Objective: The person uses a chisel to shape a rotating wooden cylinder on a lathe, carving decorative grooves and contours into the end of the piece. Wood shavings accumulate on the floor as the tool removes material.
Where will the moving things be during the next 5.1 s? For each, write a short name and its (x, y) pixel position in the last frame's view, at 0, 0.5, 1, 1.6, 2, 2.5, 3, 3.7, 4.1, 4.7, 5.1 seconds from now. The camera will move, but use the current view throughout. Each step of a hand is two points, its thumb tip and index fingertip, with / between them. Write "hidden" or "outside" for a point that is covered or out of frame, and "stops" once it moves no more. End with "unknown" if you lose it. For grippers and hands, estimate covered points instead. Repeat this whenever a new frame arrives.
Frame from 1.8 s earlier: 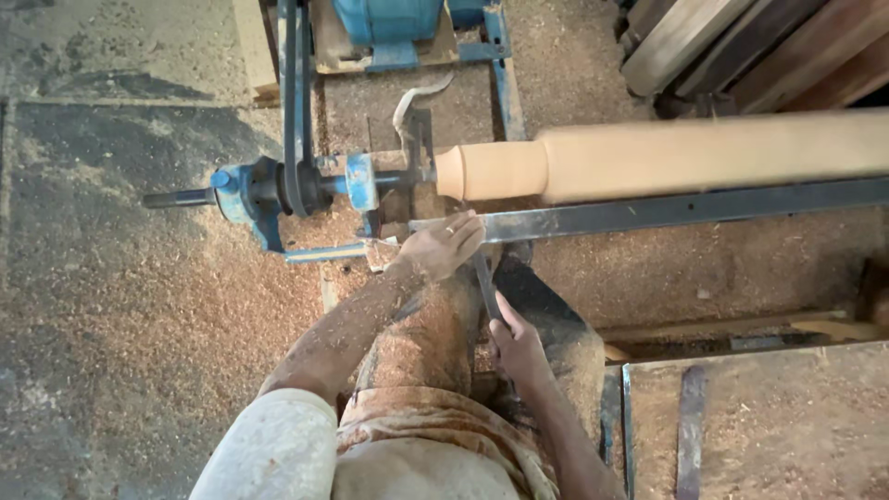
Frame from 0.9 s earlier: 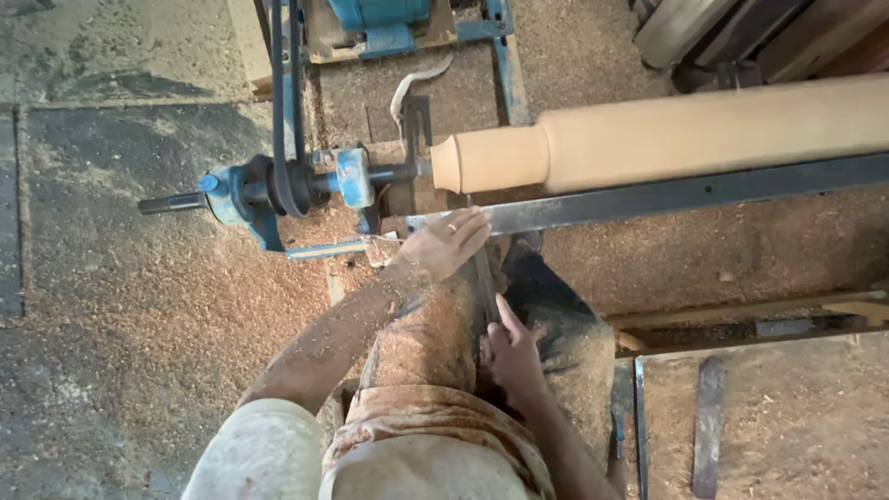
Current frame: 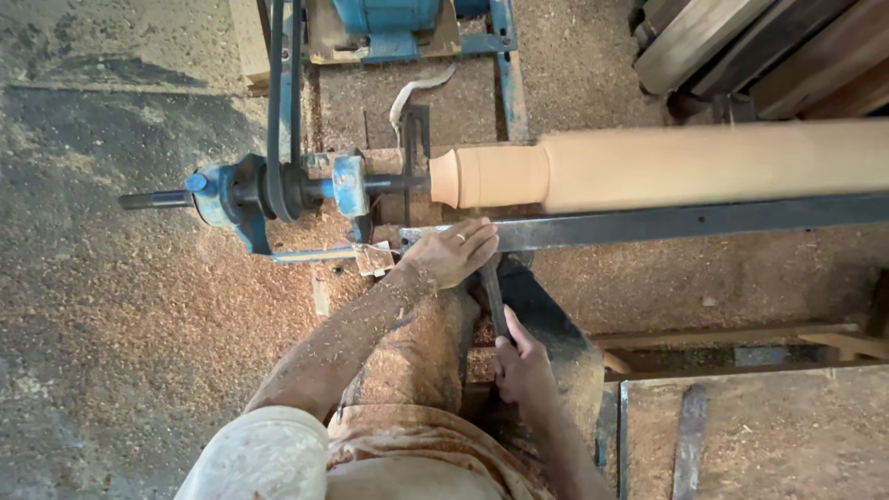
long flat metal chisel: (495, 299) (506, 300) (491, 305) (501, 306) (515, 298) (504, 301) (517, 296) (505, 298) (519, 298) (497, 302) (518, 297)
right hand: (497, 340)/(502, 308) (516, 336)/(513, 303) (493, 339)/(494, 305) (508, 347)/(512, 313) (525, 336)/(527, 308) (500, 342)/(507, 308) (523, 334)/(523, 300) (506, 337)/(509, 305) (528, 332)/(525, 301) (492, 337)/(498, 307) (523, 328)/(523, 297)

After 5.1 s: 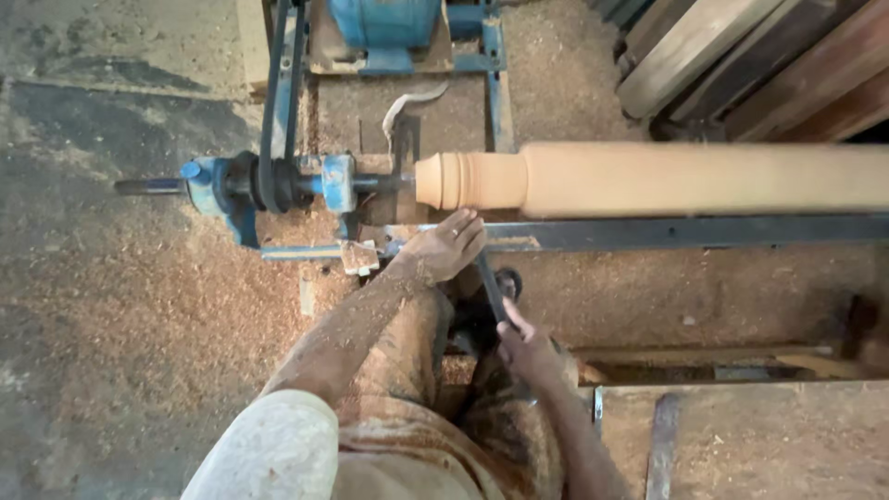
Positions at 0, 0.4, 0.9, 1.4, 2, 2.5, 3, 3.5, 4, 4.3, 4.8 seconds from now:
long flat metal chisel: (495, 296) (478, 301) (513, 324) (513, 297) (510, 298) (522, 305) (537, 300) (523, 297) (537, 299) (534, 304) (524, 302)
left hand: (465, 254)/(483, 227) (468, 258)/(494, 234) (493, 284)/(525, 264) (510, 259)/(533, 238) (503, 262)/(529, 241) (506, 261)/(530, 242) (508, 253)/(530, 229) (508, 254)/(524, 233) (507, 251)/(532, 228) (512, 259)/(534, 235) (513, 256)/(530, 231)
right hand: (498, 325)/(500, 297) (471, 336)/(475, 309) (506, 343)/(514, 315) (505, 329)/(512, 302) (505, 331)/(510, 305) (523, 337)/(523, 308) (542, 323)/(541, 298) (522, 326)/(523, 298) (544, 324)/(548, 303) (538, 330)/(535, 303) (528, 334)/(530, 310)

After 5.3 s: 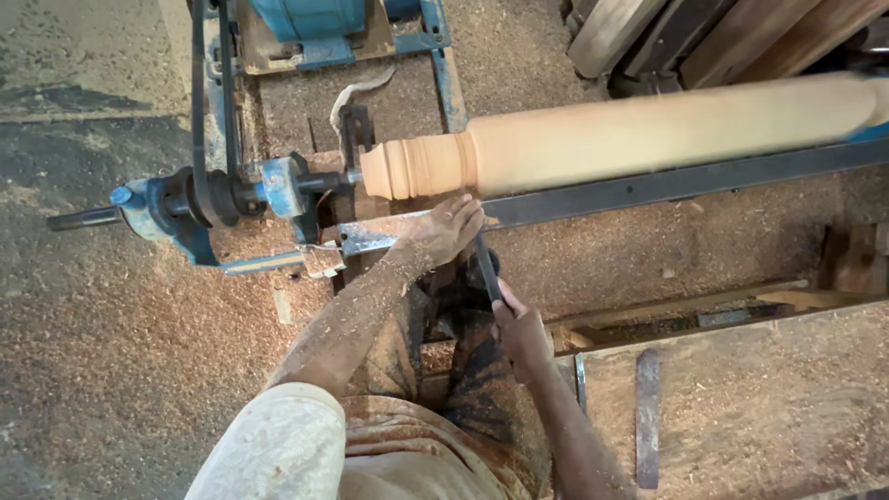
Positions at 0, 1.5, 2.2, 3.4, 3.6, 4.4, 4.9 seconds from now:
long flat metal chisel: (490, 279) (485, 275) (422, 332) (465, 279) (473, 278) (497, 279) (478, 279)
left hand: (469, 233)/(484, 205) (471, 226)/(487, 203) (436, 347)/(434, 315) (458, 240)/(481, 217) (458, 238)/(480, 217) (463, 241)/(480, 212) (459, 236)/(482, 208)
right hand: (494, 303)/(492, 280) (489, 302)/(489, 274) (446, 354)/(446, 335) (459, 312)/(463, 288) (468, 309)/(470, 284) (509, 305)/(499, 283) (483, 307)/(479, 286)

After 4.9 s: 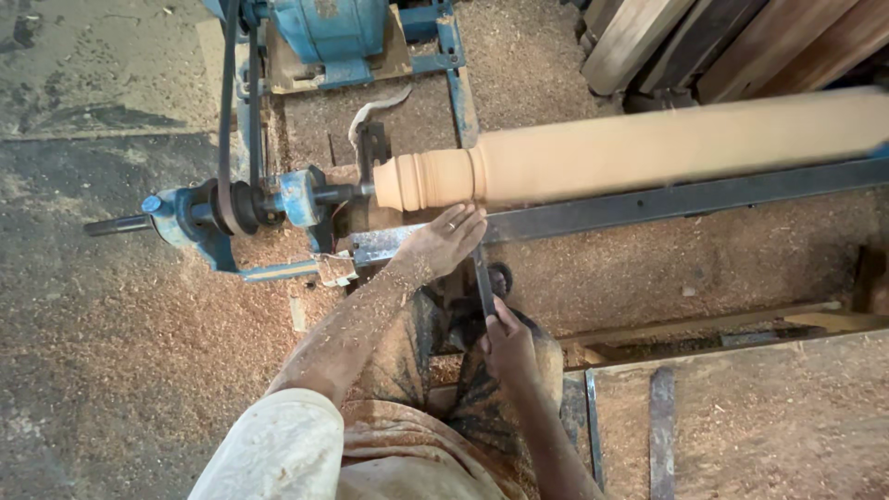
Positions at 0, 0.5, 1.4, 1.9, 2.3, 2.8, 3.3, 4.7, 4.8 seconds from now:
long flat metal chisel: (485, 289) (482, 292) (490, 291) (482, 291) (480, 290) (479, 288) (474, 315) (452, 284) (453, 284)
left hand: (467, 247)/(489, 219) (467, 245)/(488, 216) (466, 247)/(481, 217) (465, 247)/(483, 218) (470, 246)/(483, 213) (467, 248)/(483, 210) (466, 336)/(471, 329) (470, 250)/(476, 219) (467, 250)/(476, 218)
right hand: (489, 318)/(486, 297) (482, 317)/(480, 293) (500, 319)/(495, 297) (484, 317)/(483, 295) (480, 316)/(480, 293) (481, 312)/(481, 292) (507, 375)/(502, 336) (444, 303)/(458, 281) (443, 301)/(458, 280)

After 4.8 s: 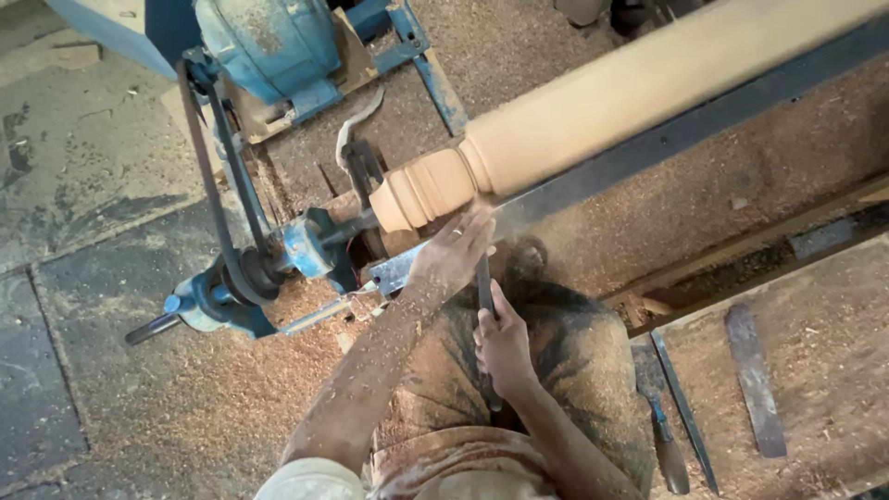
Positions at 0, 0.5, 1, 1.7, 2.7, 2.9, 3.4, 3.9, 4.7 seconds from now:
long flat metal chisel: (485, 293) (488, 299) (492, 296) (490, 298) (494, 298) (491, 294) (536, 336) (531, 297) (524, 282)
left hand: (489, 254)/(488, 219) (492, 256)/(490, 221) (493, 250)/(493, 219) (492, 253)/(492, 217) (483, 252)/(497, 213) (494, 253)/(494, 214) (522, 352)/(543, 315) (523, 307)/(513, 312) (487, 252)/(495, 216)
right hand: (480, 313)/(489, 284) (483, 315)/(490, 284) (488, 310)/(493, 277) (486, 313)/(490, 282) (488, 311)/(490, 275) (485, 304)/(490, 272) (548, 372)/(540, 327) (550, 331)/(536, 333) (534, 311)/(523, 288)

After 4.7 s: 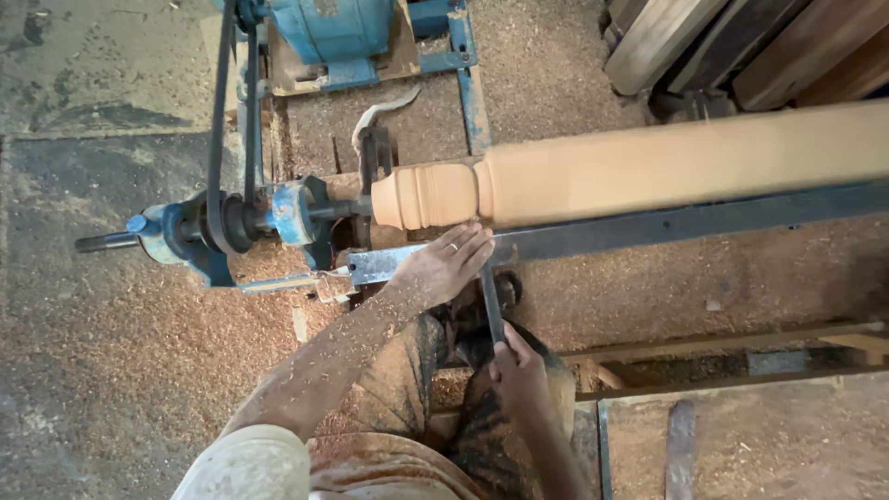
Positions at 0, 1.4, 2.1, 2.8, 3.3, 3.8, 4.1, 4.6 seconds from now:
long flat metal chisel: (495, 314) (479, 320) (476, 315) (461, 320) (467, 316) stops
left hand: (469, 273)/(488, 241) (466, 273)/(485, 241) (443, 277)/(456, 246) (444, 276)/(465, 246) (448, 271)/(465, 244) (445, 272)/(457, 243) stops
right hand: (496, 345)/(492, 320) (478, 345)/(479, 319) (484, 349)/(485, 319) (459, 354)/(466, 325) (468, 353)/(476, 325) (470, 349)/(473, 319) (472, 347)/(475, 316) (475, 346)/(478, 313)

